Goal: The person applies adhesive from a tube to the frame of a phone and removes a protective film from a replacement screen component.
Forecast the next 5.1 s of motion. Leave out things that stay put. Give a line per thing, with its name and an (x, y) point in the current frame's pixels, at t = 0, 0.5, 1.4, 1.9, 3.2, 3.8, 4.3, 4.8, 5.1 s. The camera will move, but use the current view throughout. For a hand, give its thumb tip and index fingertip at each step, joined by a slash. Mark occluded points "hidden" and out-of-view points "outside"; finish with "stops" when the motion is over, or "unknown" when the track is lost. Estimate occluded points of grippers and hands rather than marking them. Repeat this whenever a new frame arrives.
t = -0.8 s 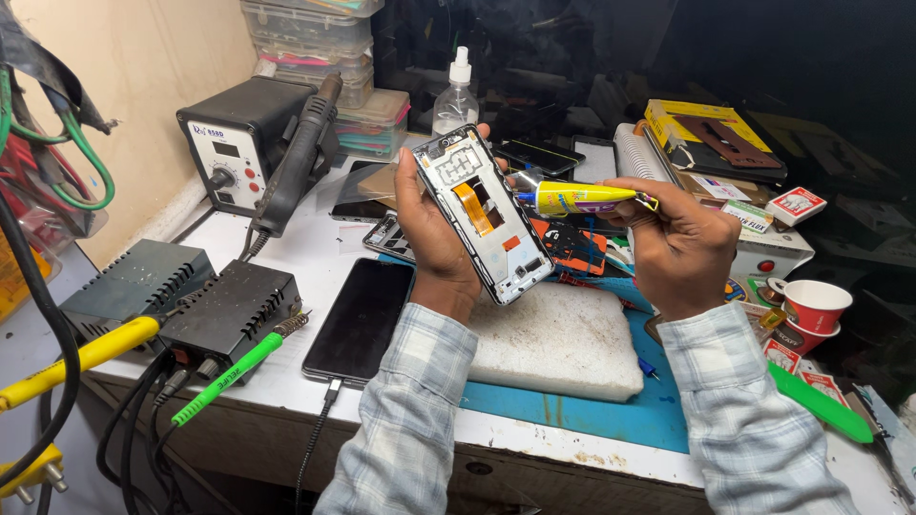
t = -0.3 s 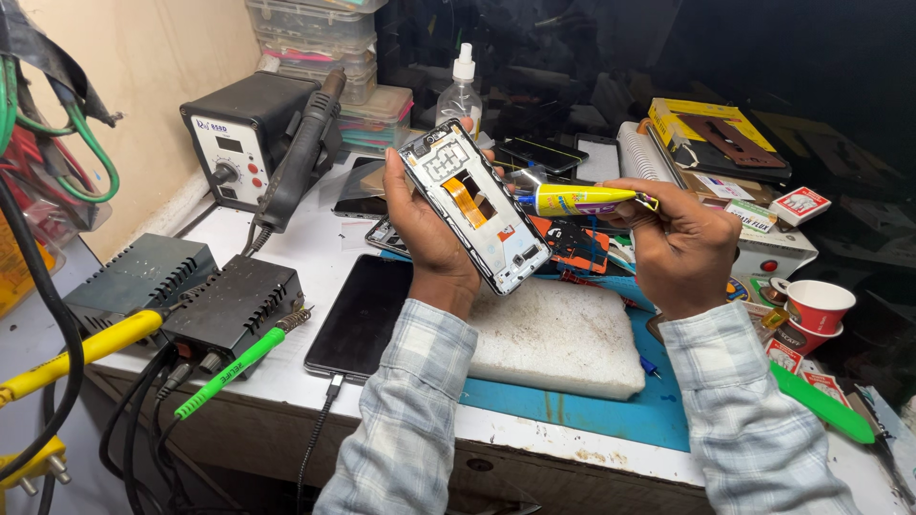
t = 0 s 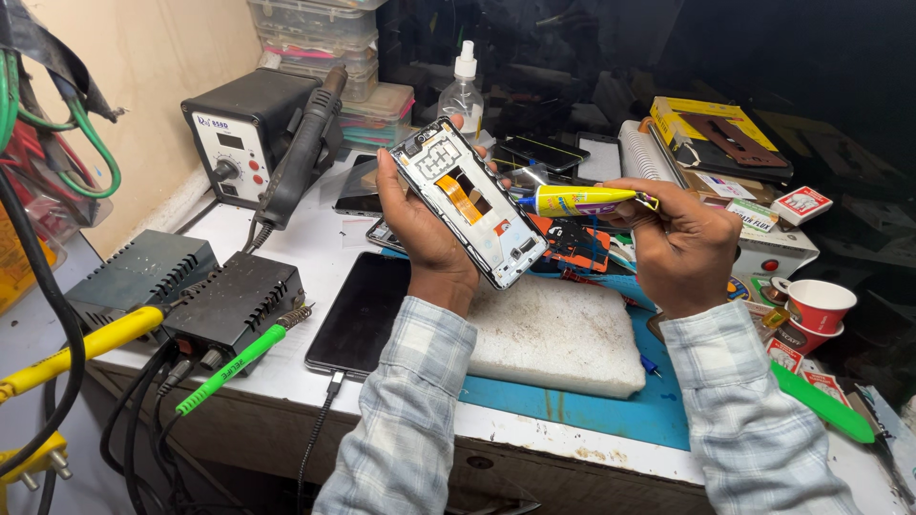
open phone frame with orange flex cable: (469, 205) (463, 201) (450, 202) (445, 202) (446, 201) (469, 210) (521, 203) (527, 202) (529, 203)
yellow adhesive tube: (582, 200) (582, 202) (585, 208) (588, 212) (585, 227) (747, 164) (689, 327) (646, 322) (645, 320)
left hand: (382, 158)/(458, 119) (370, 161)/(446, 119) (357, 171)/(425, 123) (353, 173)/(420, 127) (361, 159)/(429, 119) (385, 167)/(458, 139) (452, 138)/(549, 121) (466, 141)/(563, 127) (469, 142)/(566, 127)
right hand: (646, 206)/(617, 178) (636, 202)/(613, 182) (644, 203)/(615, 183) (647, 205)/(616, 187) (634, 219)/(608, 203) (785, 173)/(755, 162) (723, 338)/(722, 318) (674, 331)/(681, 311) (673, 330)/(681, 311)

